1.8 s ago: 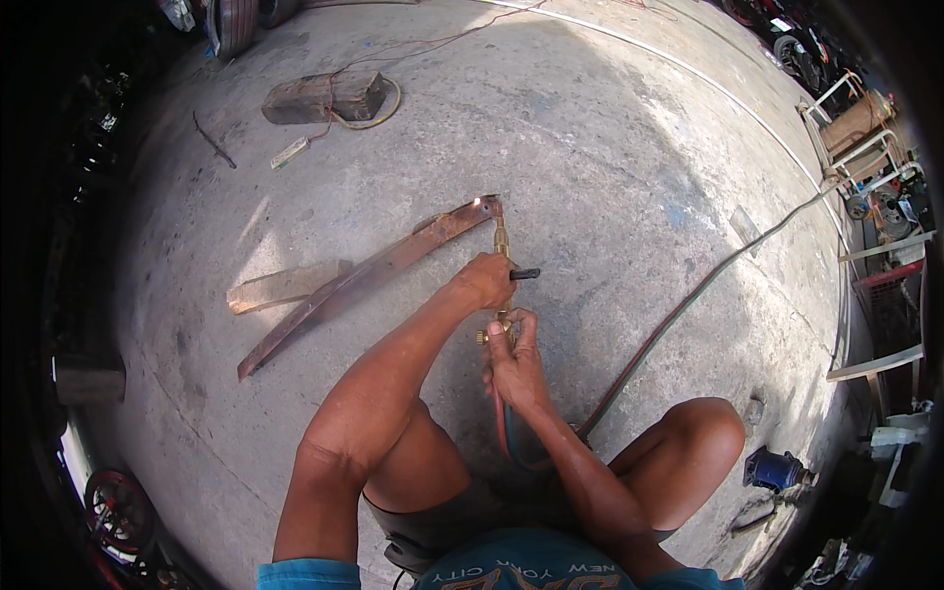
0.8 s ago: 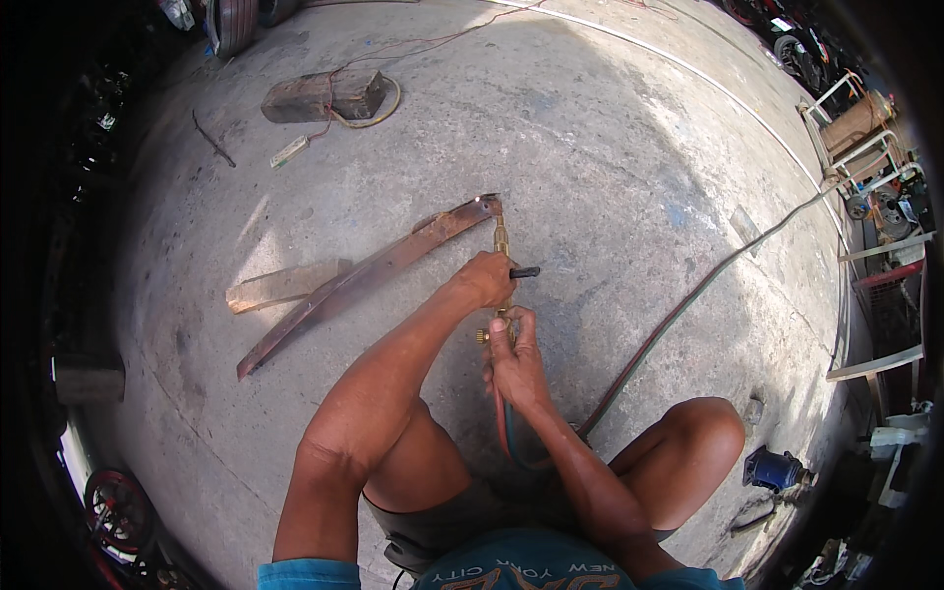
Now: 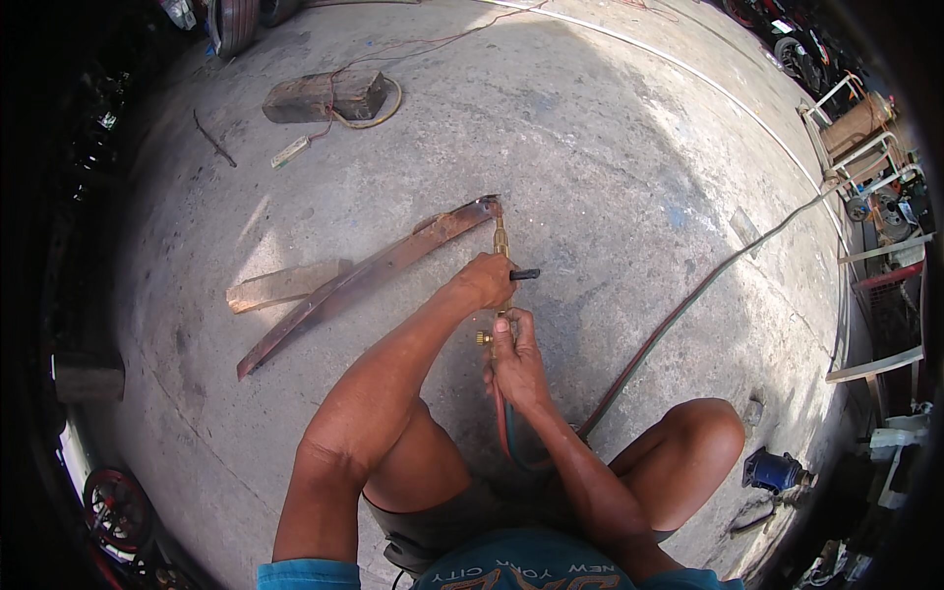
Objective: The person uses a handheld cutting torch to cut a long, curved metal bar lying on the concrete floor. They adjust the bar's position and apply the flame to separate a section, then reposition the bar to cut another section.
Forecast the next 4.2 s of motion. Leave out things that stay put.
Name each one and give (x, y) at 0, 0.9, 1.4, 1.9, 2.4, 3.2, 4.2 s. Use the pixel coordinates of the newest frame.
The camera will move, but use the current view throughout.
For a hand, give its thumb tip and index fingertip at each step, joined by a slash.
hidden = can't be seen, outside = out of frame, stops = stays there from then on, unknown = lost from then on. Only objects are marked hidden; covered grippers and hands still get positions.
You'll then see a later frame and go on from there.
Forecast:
right hand: (498, 320)/(499, 321) (494, 323)/(500, 322) (489, 328)/(506, 324) (488, 328)/(508, 324) (485, 331)/(507, 324) stops

